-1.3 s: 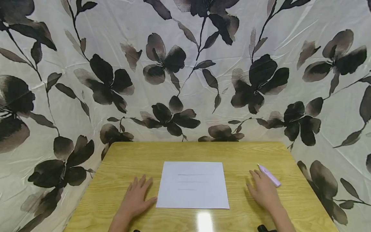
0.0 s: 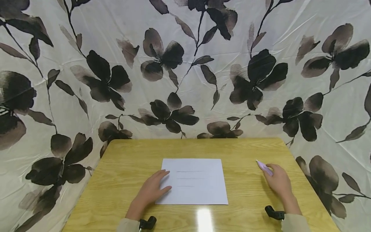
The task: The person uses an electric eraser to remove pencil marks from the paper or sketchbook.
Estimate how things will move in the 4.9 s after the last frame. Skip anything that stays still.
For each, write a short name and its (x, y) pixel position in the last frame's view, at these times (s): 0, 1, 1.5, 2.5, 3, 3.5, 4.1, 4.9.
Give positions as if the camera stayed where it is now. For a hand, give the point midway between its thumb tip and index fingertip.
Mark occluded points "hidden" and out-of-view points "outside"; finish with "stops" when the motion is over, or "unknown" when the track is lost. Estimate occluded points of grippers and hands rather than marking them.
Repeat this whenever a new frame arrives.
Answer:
lavender electric eraser: (267, 170) (266, 168) (261, 167) (246, 169) (239, 169) (231, 169) (217, 165) (215, 167)
left hand: (165, 178) (171, 182) stops
right hand: (258, 167) (259, 169) (254, 166) (239, 170) (232, 170) (223, 170) (211, 167) (210, 167)

